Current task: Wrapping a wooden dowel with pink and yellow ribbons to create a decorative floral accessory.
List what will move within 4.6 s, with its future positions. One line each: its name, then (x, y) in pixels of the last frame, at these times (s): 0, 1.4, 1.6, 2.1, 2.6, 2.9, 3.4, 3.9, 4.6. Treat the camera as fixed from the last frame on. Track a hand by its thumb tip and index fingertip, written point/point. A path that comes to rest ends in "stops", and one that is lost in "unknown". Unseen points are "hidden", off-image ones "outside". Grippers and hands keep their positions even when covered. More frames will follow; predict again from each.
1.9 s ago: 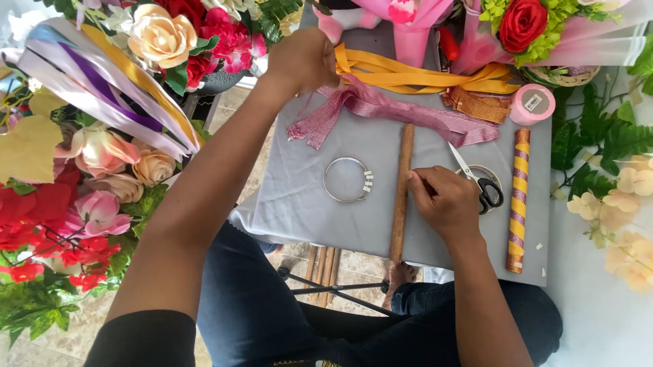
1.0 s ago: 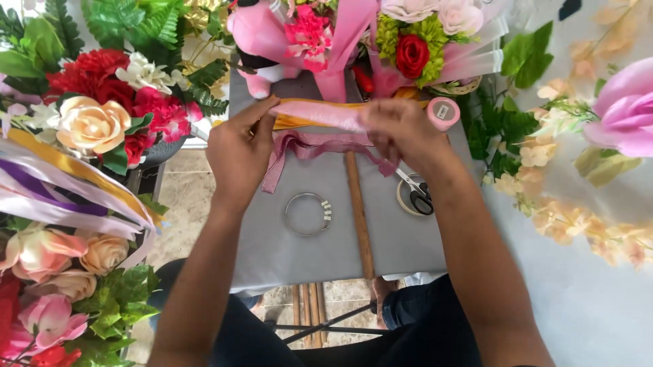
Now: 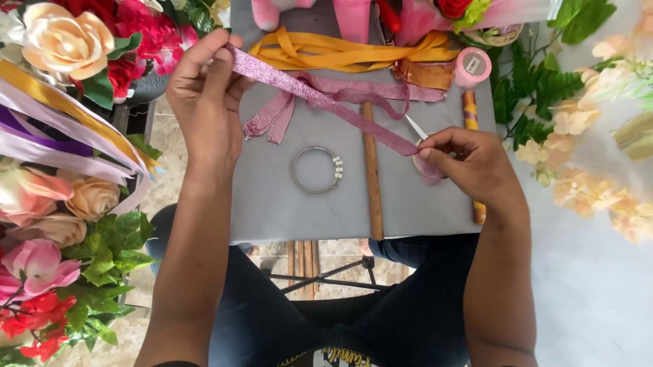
pink glitter ribbon: (326, 103) (347, 132) (347, 132) (353, 128) (354, 107) (356, 122) (361, 124) (361, 125) (348, 124)
small white tape piece: hidden hidden hidden (370, 99) (413, 47) (392, 63) (369, 103) (368, 103) (353, 100)
left hand: (226, 53)/(221, 34) (323, 158)/(336, 142) (323, 171)/(336, 142) (340, 116)/(355, 66) (350, 125)/(363, 65) (362, 98)/(364, 94) (362, 102)/(374, 95) (362, 107)/(374, 101) (355, 96)/(357, 101)
right hand: (422, 153)/(421, 151) (343, 156)/(341, 157) (341, 158)/(340, 157) (375, 109)/(375, 99) (376, 97)/(417, 52) (361, 112)/(398, 67) (374, 97)/(374, 104) (374, 96)/(377, 103) (351, 121)/(366, 97)

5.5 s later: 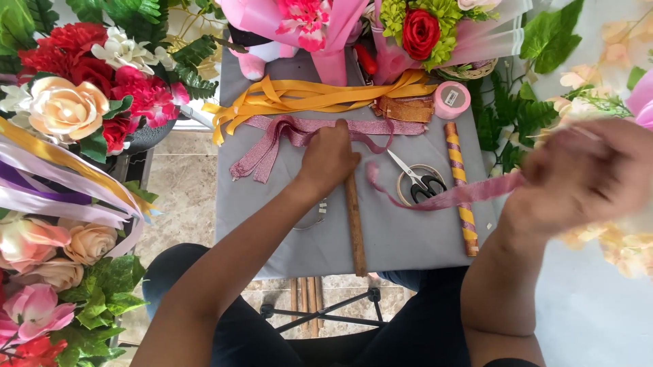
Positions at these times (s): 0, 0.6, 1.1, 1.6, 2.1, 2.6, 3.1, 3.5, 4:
pink glitter ribbon: (449, 198) (382, 192) (367, 190) (367, 174) (359, 187) (357, 189) (366, 192) stops
wooden dowel: (353, 209) (331, 211) (330, 200) (327, 207) (326, 209) (325, 209) (335, 189) (329, 212) (333, 184)
small white tape piece: hidden hidden (346, 148) (337, 162) (340, 165) (341, 163) hidden hidden hidden
left hand: (350, 156)/(341, 141) (339, 153)/(344, 120) (348, 163)/(344, 119) (343, 169)/(344, 132) (334, 167)/(340, 139) (333, 165)/(338, 137) (356, 187)/(324, 133) (341, 181)/(329, 142) (346, 184)/(330, 138)
right hand: (591, 145)/(584, 125) (377, 142)/(378, 143) (350, 147)/(355, 154) (346, 159)/(353, 171) (340, 167)/(352, 176) (339, 164)/(348, 174) (344, 159)/(358, 170) (344, 162)/(352, 166) (346, 163)/(357, 171)

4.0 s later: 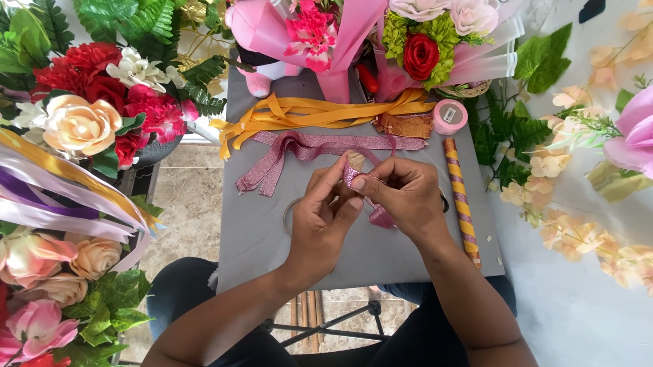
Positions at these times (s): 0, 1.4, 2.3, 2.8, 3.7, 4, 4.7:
pink glitter ribbon: (377, 209) (361, 187) (356, 178) (355, 171) (345, 161) (348, 161) (351, 164)
left hand: (356, 199)/(340, 155) (352, 189)/(345, 154) (351, 183)/(345, 151) (350, 182)/(349, 155) (337, 174)/(339, 157) (339, 177)/(344, 164) (357, 188)/(349, 159)
right hand: (355, 178)/(365, 186) (357, 177)/(362, 182) (357, 171)/(361, 173) (356, 170)/(365, 171) (352, 174)/(356, 177) (353, 178)/(359, 183) (353, 174)/(363, 183)

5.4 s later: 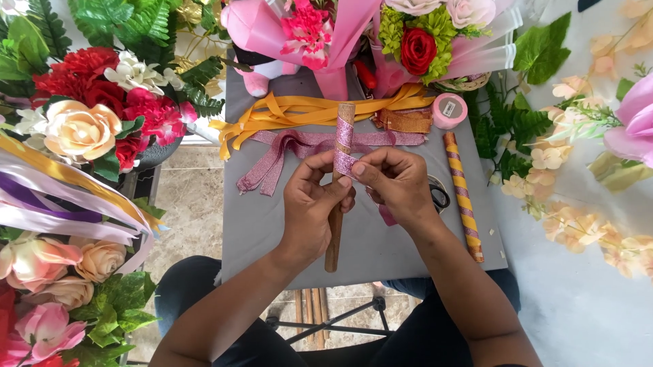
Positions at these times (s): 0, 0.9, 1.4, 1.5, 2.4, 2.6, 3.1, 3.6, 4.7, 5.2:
pink glitter ribbon: (344, 155) (345, 156) (344, 156) (346, 156) (347, 146) (346, 146) (343, 145) (345, 144) (347, 141) (348, 139)
wooden dowel: (339, 190) (340, 189) (343, 185) (344, 184) (343, 173) (342, 178) (341, 177) (341, 170) stops

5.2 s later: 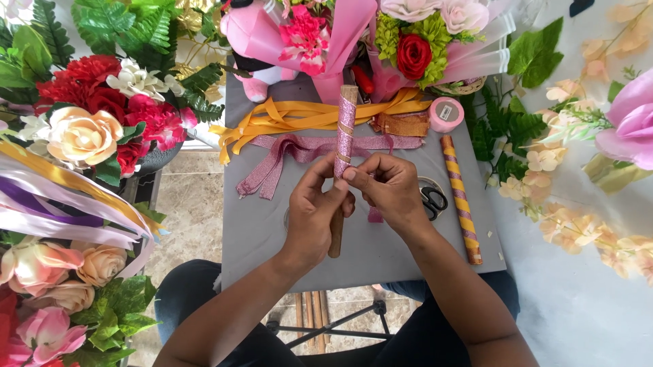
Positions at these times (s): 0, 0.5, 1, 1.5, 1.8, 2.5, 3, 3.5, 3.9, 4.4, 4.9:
pink glitter ribbon: (345, 143) (341, 143) (349, 137) (341, 137) (348, 131) (343, 125) (344, 125) (349, 122) (341, 122) (347, 122) (351, 117)
wooden dowel: (342, 172) (338, 173) (344, 163) (338, 163) (343, 157) (341, 156) (341, 154) (345, 148) (338, 148) (345, 142) (346, 138)
right hand: (347, 171)/(353, 179) (346, 173)/(348, 180) (348, 164)/(359, 174) (347, 165)/(350, 173) (347, 162)/(353, 170) (348, 163)/(349, 165) (349, 167)/(353, 170) stops

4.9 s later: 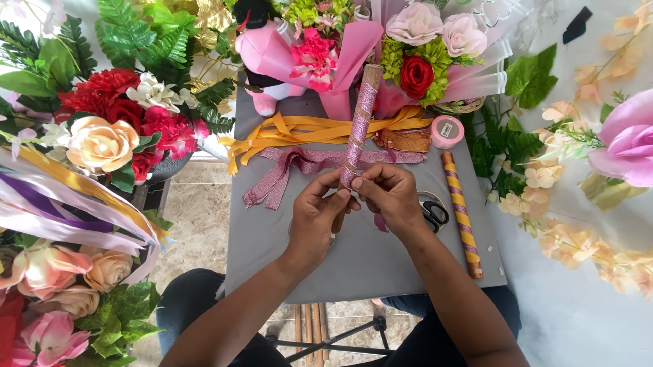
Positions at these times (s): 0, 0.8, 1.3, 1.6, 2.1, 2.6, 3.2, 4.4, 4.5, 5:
pink glitter ribbon: (358, 133) (359, 131) (356, 130) (348, 123) (355, 121) (345, 122) (334, 121) (306, 128) (300, 129) (293, 127)
wooden dowel: (353, 152) (355, 146) (353, 145) (347, 138) (351, 137) (344, 132) (334, 129) (311, 139) (306, 140) (299, 136)
left hand: (348, 190)/(347, 168) (346, 189)/(344, 167) (352, 200)/(346, 173) (345, 194)/(340, 169) (345, 193)/(341, 169) (350, 197)/(341, 169) (339, 187)/(340, 166) (336, 176)/(333, 160) (335, 175)/(331, 159) (323, 171)/(319, 147)
right hand: (355, 182)/(359, 185) (356, 181)/(361, 187) (351, 181)/(360, 191) (351, 178)/(356, 186) (351, 181)/(354, 184) (346, 180)/(361, 190) (344, 184)/(358, 191) (340, 190)/(345, 187) stops

